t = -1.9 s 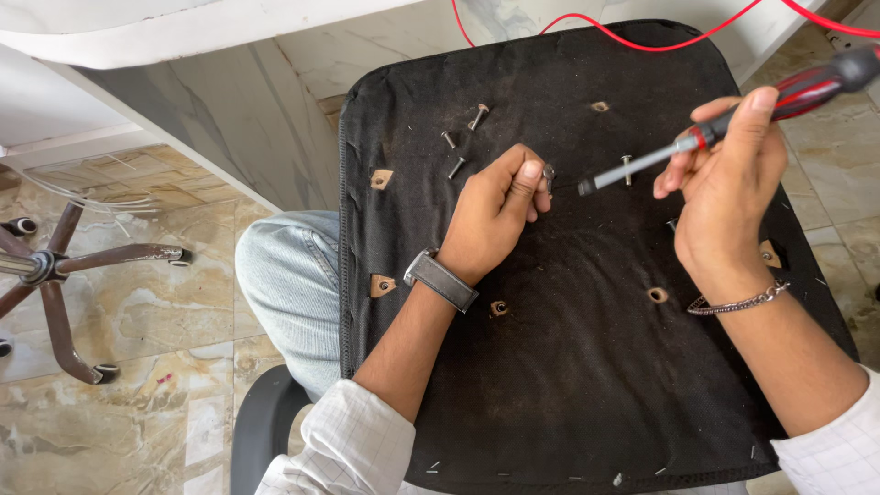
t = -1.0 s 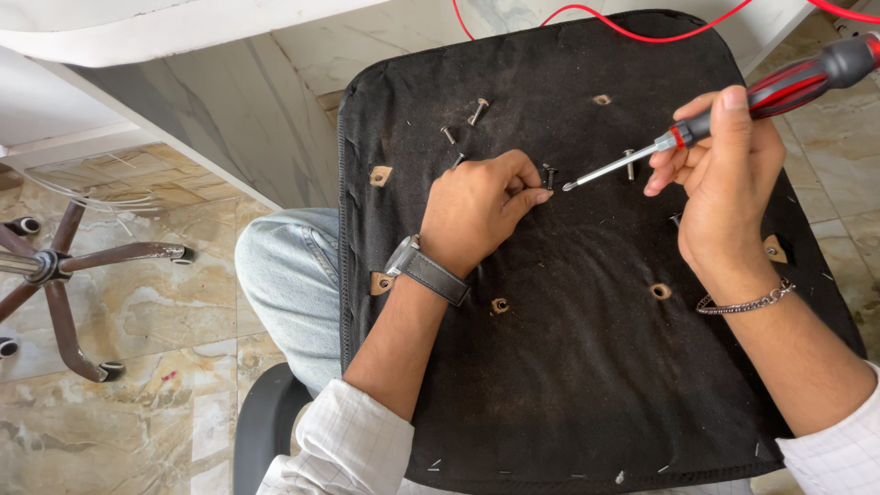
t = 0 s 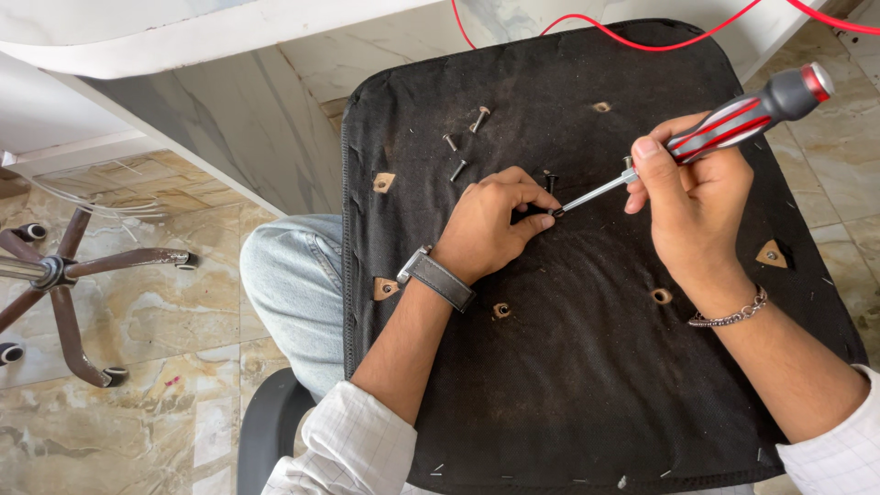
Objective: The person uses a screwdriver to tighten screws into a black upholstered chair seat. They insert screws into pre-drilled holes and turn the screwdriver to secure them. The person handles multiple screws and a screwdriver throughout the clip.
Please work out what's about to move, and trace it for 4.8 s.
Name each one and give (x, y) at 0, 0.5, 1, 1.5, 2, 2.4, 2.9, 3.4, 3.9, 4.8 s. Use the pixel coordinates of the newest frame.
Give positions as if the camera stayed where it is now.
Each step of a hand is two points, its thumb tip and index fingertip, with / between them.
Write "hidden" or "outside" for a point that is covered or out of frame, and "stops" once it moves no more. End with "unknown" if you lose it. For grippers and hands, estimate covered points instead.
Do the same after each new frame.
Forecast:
red and black screwdriver: (698, 142) (684, 144) (685, 145) (676, 158) (676, 154) (683, 151) (679, 153) (684, 151) (672, 225) (675, 210)
right hand: (644, 144)/(645, 155) (624, 150)/(628, 158) (624, 150)/(628, 157) (613, 166)/(621, 171) (614, 161)/(620, 168) (617, 159)/(622, 171) (612, 168)/(618, 170) (620, 163)/(626, 162) (568, 220)/(580, 220) (579, 208)/(590, 223)

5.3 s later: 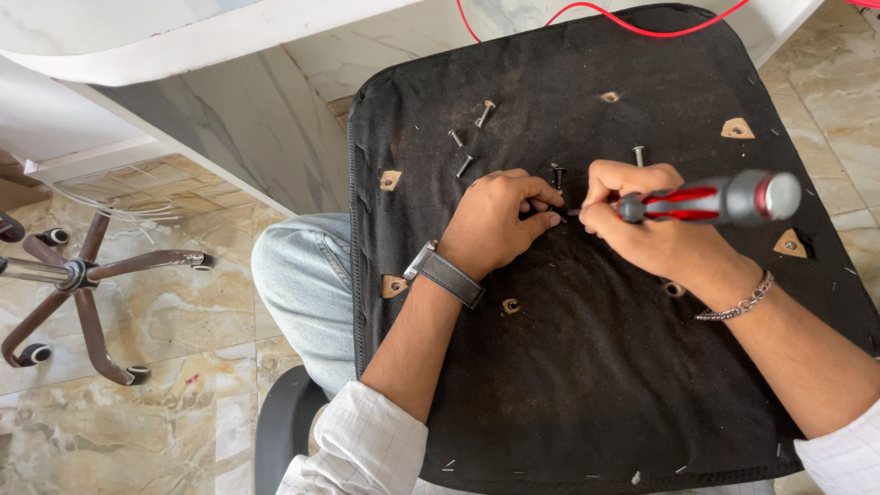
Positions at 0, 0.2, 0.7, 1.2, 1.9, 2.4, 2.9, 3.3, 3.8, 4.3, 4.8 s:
red and black screwdriver: (677, 203) (673, 218) (676, 208) (673, 218) (675, 207) (731, 206) (743, 202) stops
small dark metal screw: (561, 212) (562, 210) (563, 210) (564, 211) (556, 212) (555, 196) (558, 179) (547, 158) (545, 166) (555, 173) (556, 175)
left hand: (555, 222)/(558, 202) (555, 221)/(558, 202) (557, 221)/(560, 202) (557, 221)/(560, 202) (553, 208)/(562, 202) (549, 207)/(555, 202) (550, 188)/(550, 177) (548, 169)/(546, 150) (550, 172)/(555, 157) (557, 182)/(559, 176) (555, 179)/(563, 178)
right hand: (581, 210)/(602, 224) (582, 212)/(597, 220) (582, 211)/(601, 221) (583, 212)/(600, 221) (581, 220)/(597, 232) (607, 191)/(611, 199) (623, 182)/(627, 186) (618, 179)/(621, 180) (616, 179)/(618, 179) (625, 178)/(627, 178) (617, 184)/(617, 185)

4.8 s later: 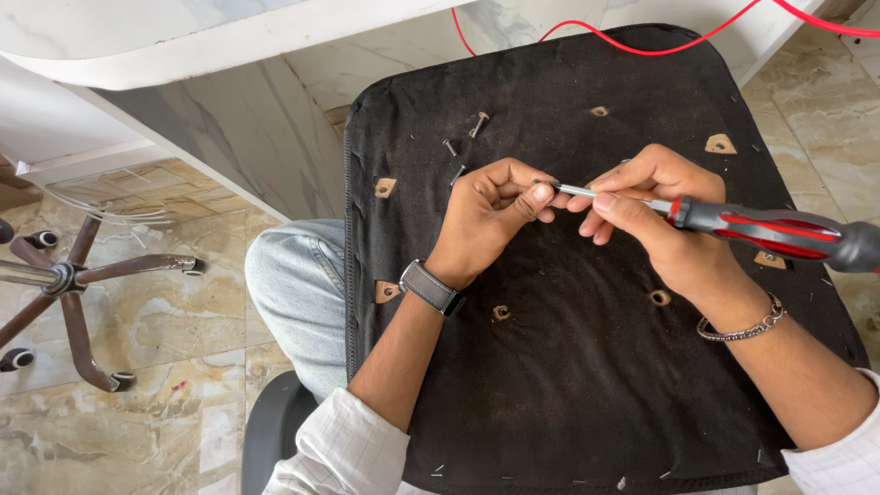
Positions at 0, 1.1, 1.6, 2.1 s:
red and black screwdriver: (726, 220) (724, 146) (605, 165) (529, 262)
small dark metal screw: (547, 184) (534, 169) (567, 197) (519, 280)
left hand: (546, 187)/(554, 187) (532, 175)/(534, 167) (556, 195)/(552, 198) (488, 309)/(476, 277)
right hand: (606, 194)/(606, 195) (631, 189)/(642, 188) (567, 203)/(566, 190) (529, 296)/(537, 282)

